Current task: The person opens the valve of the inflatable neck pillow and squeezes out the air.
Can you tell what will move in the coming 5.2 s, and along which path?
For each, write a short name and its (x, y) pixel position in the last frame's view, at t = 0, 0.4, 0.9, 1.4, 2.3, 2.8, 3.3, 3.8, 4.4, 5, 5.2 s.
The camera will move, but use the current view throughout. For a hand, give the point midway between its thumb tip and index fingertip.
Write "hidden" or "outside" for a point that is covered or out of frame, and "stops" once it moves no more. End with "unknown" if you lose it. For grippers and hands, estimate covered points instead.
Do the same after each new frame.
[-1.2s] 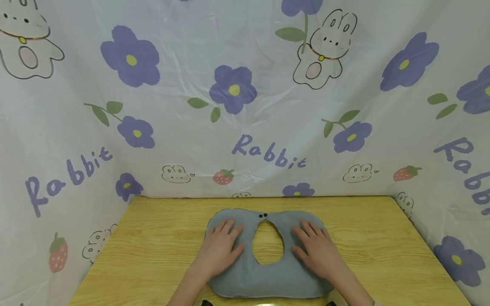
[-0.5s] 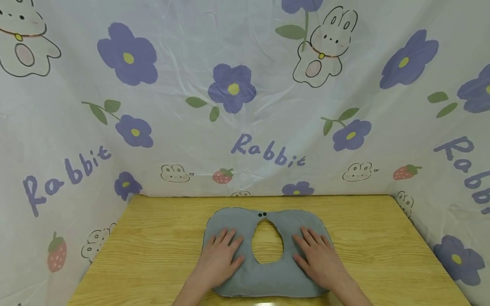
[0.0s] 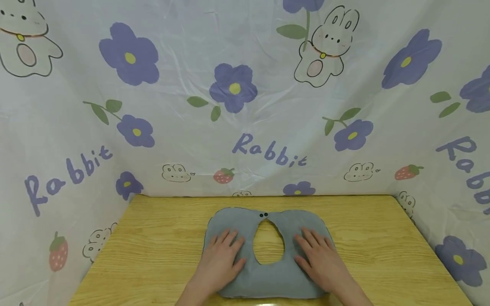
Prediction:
left hand: (239, 247) (241, 256) (241, 264) (239, 262) (243, 279) (245, 281) (265, 294) (264, 297) (263, 298) (257, 275) (246, 252)
right hand: (286, 245) (288, 256) (288, 260) (287, 260) (281, 276) (279, 276) (264, 290) (263, 297) (263, 298) (270, 272) (277, 249)

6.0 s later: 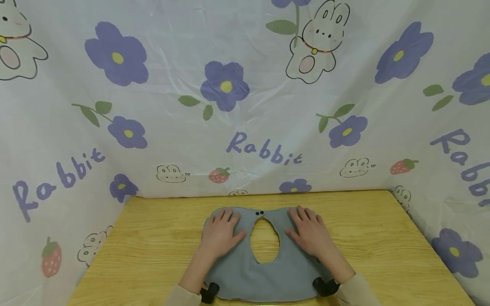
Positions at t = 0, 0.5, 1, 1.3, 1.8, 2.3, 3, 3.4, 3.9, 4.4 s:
left hand: (236, 221) (237, 224) (236, 225) (235, 228) (237, 237) (237, 240) (237, 240) (237, 249) (235, 259) (235, 260)
right hand: (281, 219) (280, 221) (280, 222) (279, 226) (280, 235) (280, 237) (281, 237) (281, 243) (283, 248) unknown

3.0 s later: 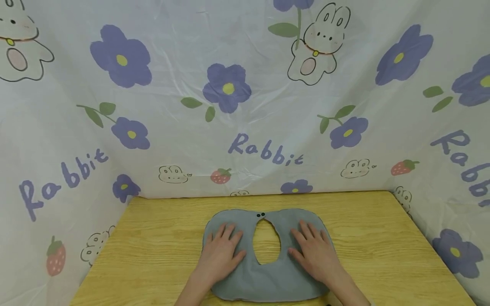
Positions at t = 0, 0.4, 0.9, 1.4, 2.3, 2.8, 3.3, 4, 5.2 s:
left hand: (239, 240) (239, 249) (237, 259) (237, 260) (233, 269) (233, 273) (234, 274) (230, 272) (244, 281)
right hand: (282, 238) (282, 243) (285, 248) unknown

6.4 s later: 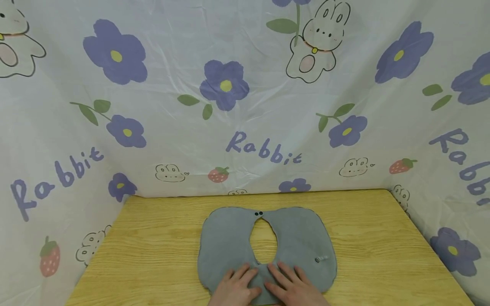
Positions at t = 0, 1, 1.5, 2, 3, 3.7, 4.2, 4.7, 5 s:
left hand: (253, 296) (235, 225) (238, 226) (238, 226) (238, 236) (237, 241) (235, 242) (232, 254) (230, 258)
right hand: (259, 292) (278, 221) (276, 223) (276, 225) (280, 231) (281, 235) (280, 235) (281, 245) (282, 249)

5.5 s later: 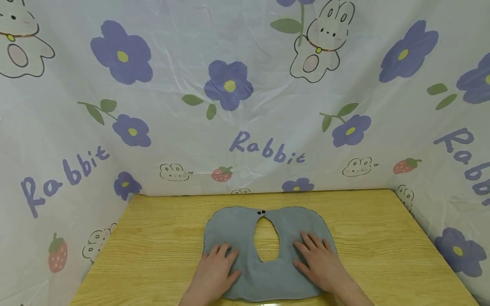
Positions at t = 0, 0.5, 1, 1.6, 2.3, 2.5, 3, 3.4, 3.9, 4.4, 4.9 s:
left hand: (233, 262) (236, 262) (246, 274) (246, 277) (262, 288) (262, 291) (261, 295) (257, 267) (243, 214) (245, 219) (244, 222)
right hand: (286, 250) (285, 250) (277, 267) (279, 268) (264, 284) (263, 289) (262, 295) (265, 278) (273, 221) stops

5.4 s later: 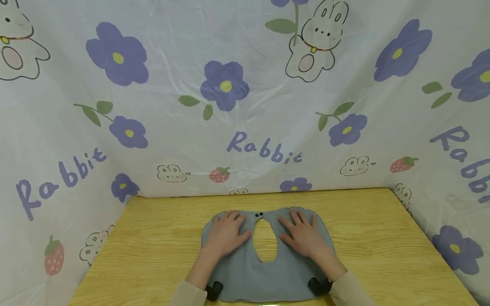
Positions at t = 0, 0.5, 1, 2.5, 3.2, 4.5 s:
left hand: (242, 223) (241, 232) (241, 233) (241, 250) (243, 275) (263, 289)
right hand: (273, 225) (280, 231) (280, 234) (288, 246) (281, 256) (264, 283)

